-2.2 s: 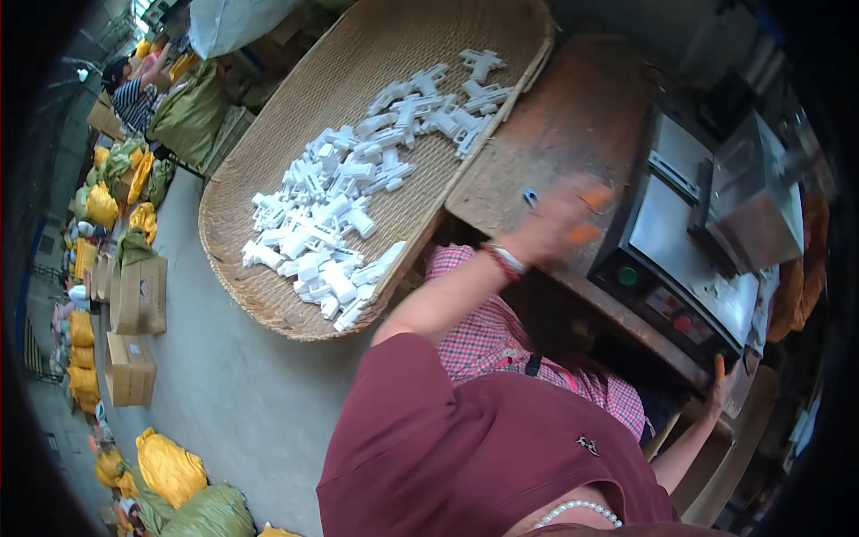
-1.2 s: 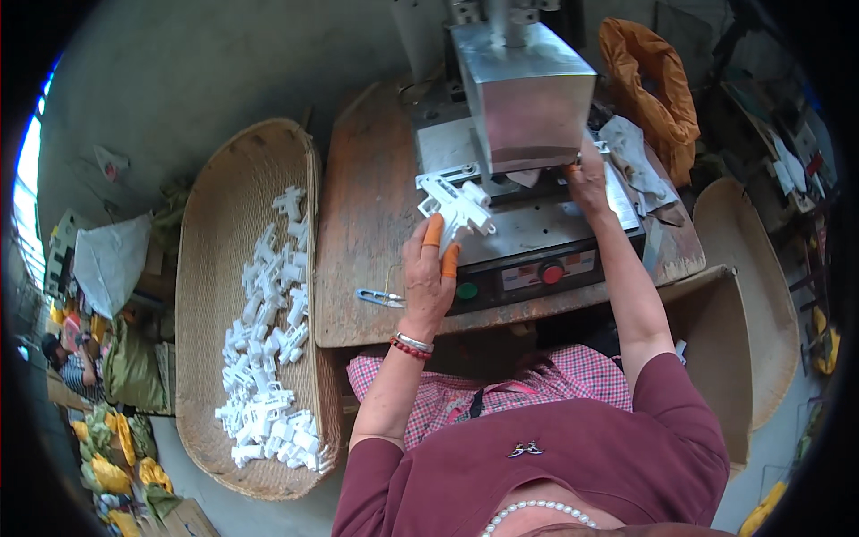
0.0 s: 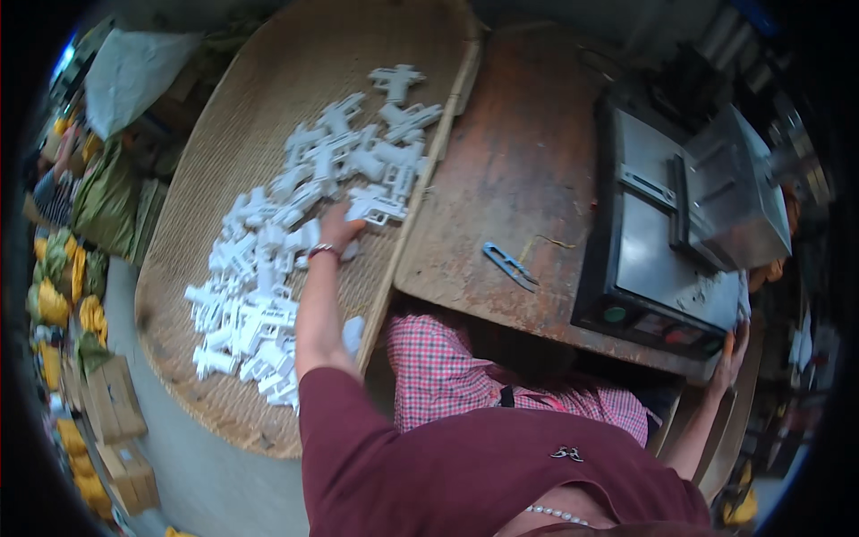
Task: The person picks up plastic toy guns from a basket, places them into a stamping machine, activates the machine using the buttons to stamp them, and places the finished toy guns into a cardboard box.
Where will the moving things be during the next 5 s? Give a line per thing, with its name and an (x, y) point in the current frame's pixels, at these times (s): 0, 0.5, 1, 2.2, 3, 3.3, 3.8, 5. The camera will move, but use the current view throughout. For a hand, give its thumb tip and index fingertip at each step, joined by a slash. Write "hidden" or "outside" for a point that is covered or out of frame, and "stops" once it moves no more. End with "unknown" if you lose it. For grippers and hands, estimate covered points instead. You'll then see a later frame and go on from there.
white plastic toy gun: (696, 236) (698, 238) (738, 466) hidden hidden hidden hidden hidden
white plastic toy gun: (374, 205) (648, 239) (697, 231) hidden (682, 223) (753, 361) hidden hidden
white plastic toy gun: (409, 121) (409, 121) hidden (397, 148) (660, 239) (707, 233) (714, 243) hidden
left hand: (355, 220)/(340, 204) (611, 265)/(631, 234) (681, 231)/(692, 210) (411, 165)/(402, 134) (621, 262)/(625, 207) (666, 231)/(680, 207) (685, 231)/(697, 211) (364, 241)/(362, 223)
right hand: (731, 329)/(742, 316) (704, 239)/(708, 225) (745, 390)/(758, 378) (734, 352)/(728, 338) (707, 227)/(713, 219) (762, 376)/(772, 371) (715, 323)/(718, 307) (728, 333)/(727, 317)

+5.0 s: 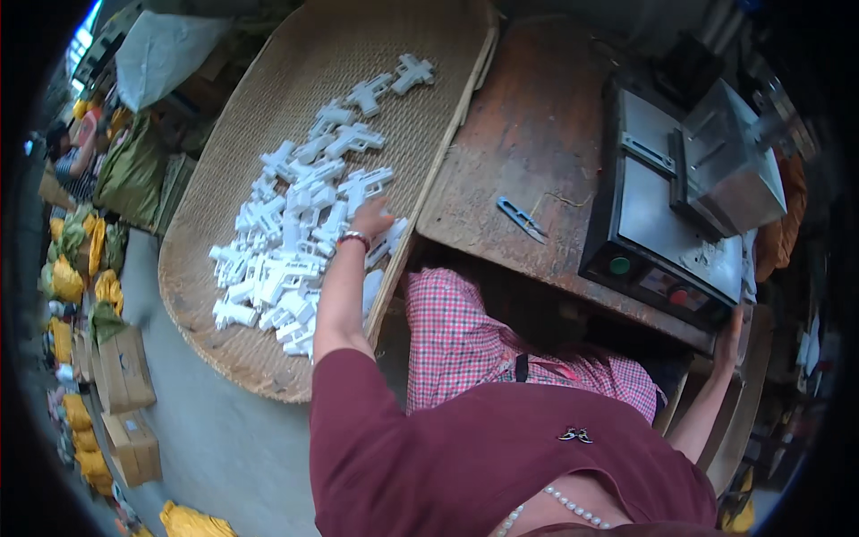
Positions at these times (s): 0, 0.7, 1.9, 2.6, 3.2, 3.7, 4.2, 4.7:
white plastic toy gun: (365, 187) (475, 140) (702, 201) hidden hidden (727, 228) hidden hidden
white plastic toy gun: hidden hidden (370, 206) (370, 206) (369, 201) (491, 104) (670, 196) (692, 198)
left hand: (385, 209)/(383, 193) (461, 173)/(464, 142) (685, 204)/(693, 179) (606, 245)/(621, 210) (362, 232)/(353, 204) (434, 130)/(433, 126) (637, 218)/(649, 188) (639, 244)/(656, 198)
right hand: (734, 309)/(733, 295) (710, 205)/(717, 194) (705, 303)/(720, 291) (708, 310)/(724, 298) (723, 244)/(728, 226) (746, 246)/(755, 240) (706, 304)/(726, 301) (695, 311)/(718, 296)

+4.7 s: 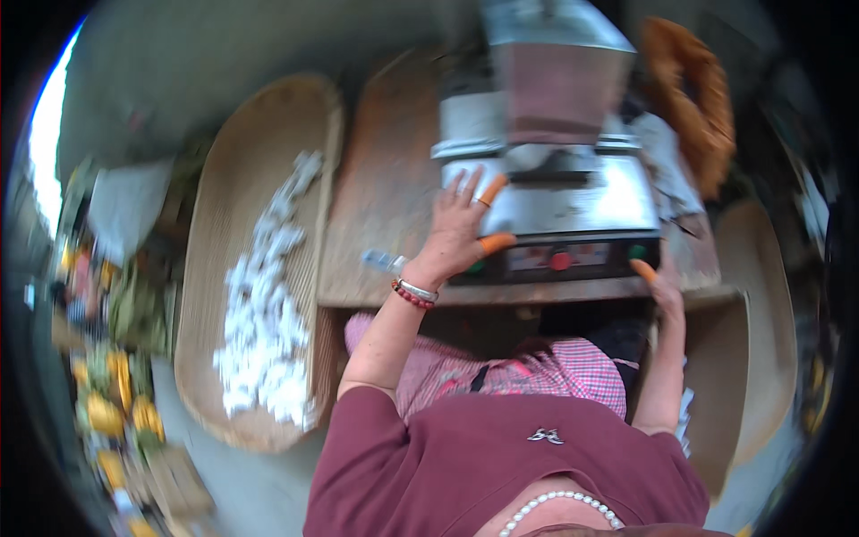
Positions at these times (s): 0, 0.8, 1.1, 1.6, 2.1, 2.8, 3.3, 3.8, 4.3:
white plastic toy gun: (544, 157) (561, 163) (567, 166) (714, 341) hidden hidden hidden hidden hidden
white plastic toy gun: hidden (298, 268) (466, 181) (561, 153) hidden hidden (567, 155) (708, 402) hidden
white plastic toy gun: hidden hidden hidden hidden hidden (306, 277) (485, 194) (546, 239) (519, 185)
left hand: (507, 232)/(501, 181) (288, 265)/(277, 261) (428, 181)/(420, 183) (534, 157)/(532, 141) (487, 259)/(472, 216) (328, 289)/(310, 265) (477, 237)/(465, 193) (534, 245)/(533, 207) (514, 239)/(510, 199)
right hand: (635, 259)/(661, 230) (662, 205)/(664, 184) (586, 160)/(585, 140) (729, 283)/(739, 264) (660, 246)/(674, 221) (650, 198)/(653, 175) (601, 146)/(604, 132) (645, 300)/(672, 257) (536, 214)/(541, 198)

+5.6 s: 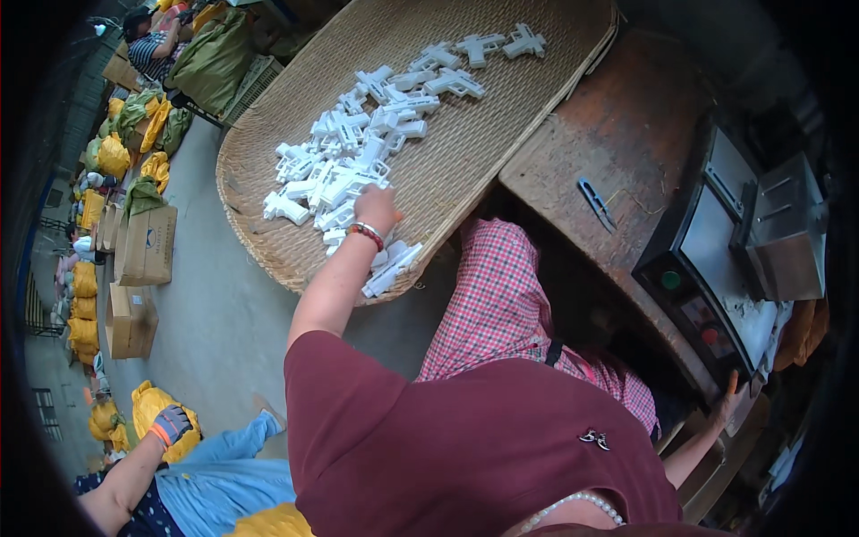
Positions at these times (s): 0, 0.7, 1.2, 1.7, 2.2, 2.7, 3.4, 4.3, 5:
white plastic toy gun: hidden (745, 252) (689, 491) hidden hidden hidden hidden hidden hidden
white plastic toy gun: (360, 185) (712, 225) (752, 253) (759, 268) (765, 282) (770, 296) hidden hidden hidden
white plastic toy gun: hidden (422, 172) (422, 172) (422, 172) (444, 138) (752, 238) (748, 251) (748, 251) (684, 522)
white plastic toy gun: hidden hidden hidden hidden hidden hidden hidden (673, 206) (754, 259)
left hand: (399, 209)/(393, 193) (685, 243)/(702, 217) (737, 251)/(749, 227) (506, 158)/(509, 144) (446, 142)/(447, 123) (711, 244)/(734, 227) (666, 277)/(695, 244) (626, 232)/(647, 204) (736, 247)/(749, 231)
right hand: (734, 373)/(742, 367) (762, 270)/(770, 263) (737, 394)/(758, 389) (732, 376)/(743, 367) (760, 332)/(770, 317) (779, 310)/(789, 307) (731, 368)/(750, 365) (757, 285)/(761, 270) (739, 408)/(759, 406)

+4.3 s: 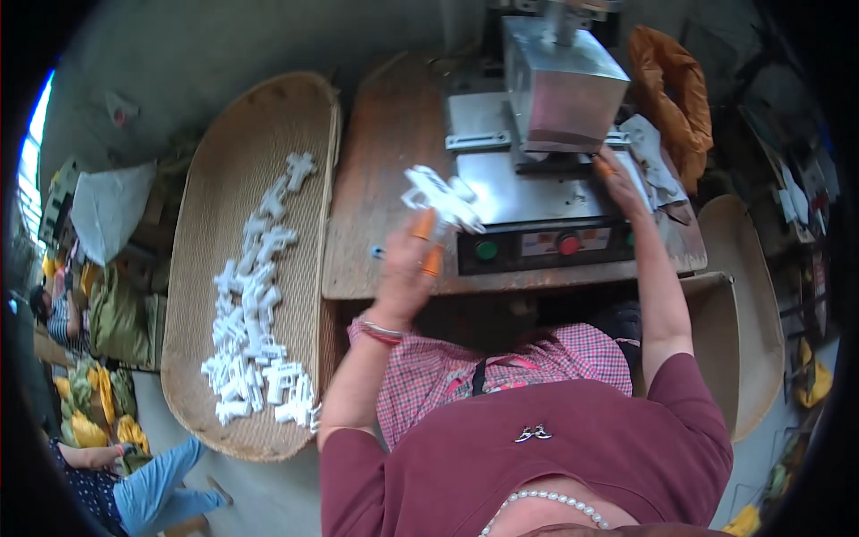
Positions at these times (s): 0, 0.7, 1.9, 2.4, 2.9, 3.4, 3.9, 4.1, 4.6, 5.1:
white plastic toy gun: (550, 156) (725, 375) hidden hidden hidden hidden hidden hidden hidden hidden
white plastic toy gun: (443, 200) (565, 148) hidden (565, 148) hidden hidden hidden hidden hidden hidden
white plastic toy gun: hidden hidden (316, 242) (501, 180) (541, 150) (555, 147) (570, 145) (575, 144) (550, 153) (724, 360)
white plastic toy gun: hidden hidden hidden (312, 202) (312, 202) (312, 202) (312, 202) (310, 206) (511, 179) (565, 147)
left hand: (426, 253)/(420, 221) (541, 160)/(539, 136) (327, 269)/(312, 264) (504, 217)/(504, 182) (536, 180)/(531, 146) (405, 224)/(407, 201) (319, 198)/(308, 184) (305, 202)/(295, 191) (489, 208)/(477, 182) (546, 155)/(544, 137)
right hand: (594, 160)/(587, 145) (680, 249)/(697, 225) (651, 192)/(655, 171) (588, 138)/(596, 127) (666, 245)/(684, 218) (669, 232)/(686, 209) (677, 217)/(684, 199) (656, 196)/(659, 178) (578, 143)/(581, 132) (715, 280)/(725, 262)

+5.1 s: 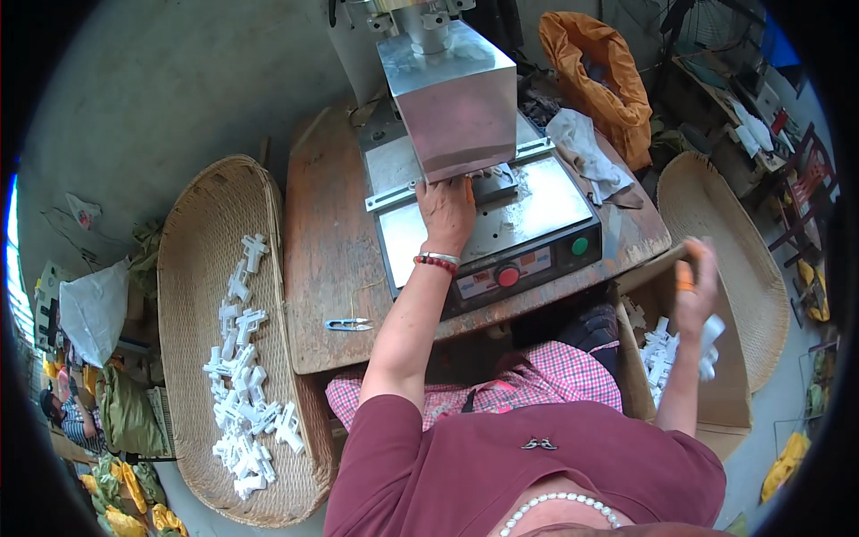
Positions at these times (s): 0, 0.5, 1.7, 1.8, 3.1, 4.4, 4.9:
white plastic toy gun: (483, 175) hidden (488, 154) (488, 154) hidden hidden hidden
white plastic toy gun: hidden hidden (282, 405) (281, 406) (470, 185) (511, 171) hidden
white plastic toy gun: hidden hidden hidden hidden hidden (417, 239) (473, 176)
left hand: (464, 190)/(458, 171) (395, 280)/(377, 247) (295, 418)/(284, 420) (292, 416)/(281, 416) (451, 283)/(430, 240) (417, 273)/(400, 248) (465, 198)/(453, 171)
right hand: (676, 262)/(683, 240) (608, 239)/(615, 216) (617, 212)/(622, 193) (605, 207)/(609, 187) (596, 243)/(608, 216) (537, 156)/(543, 144) (610, 244)/(620, 216)

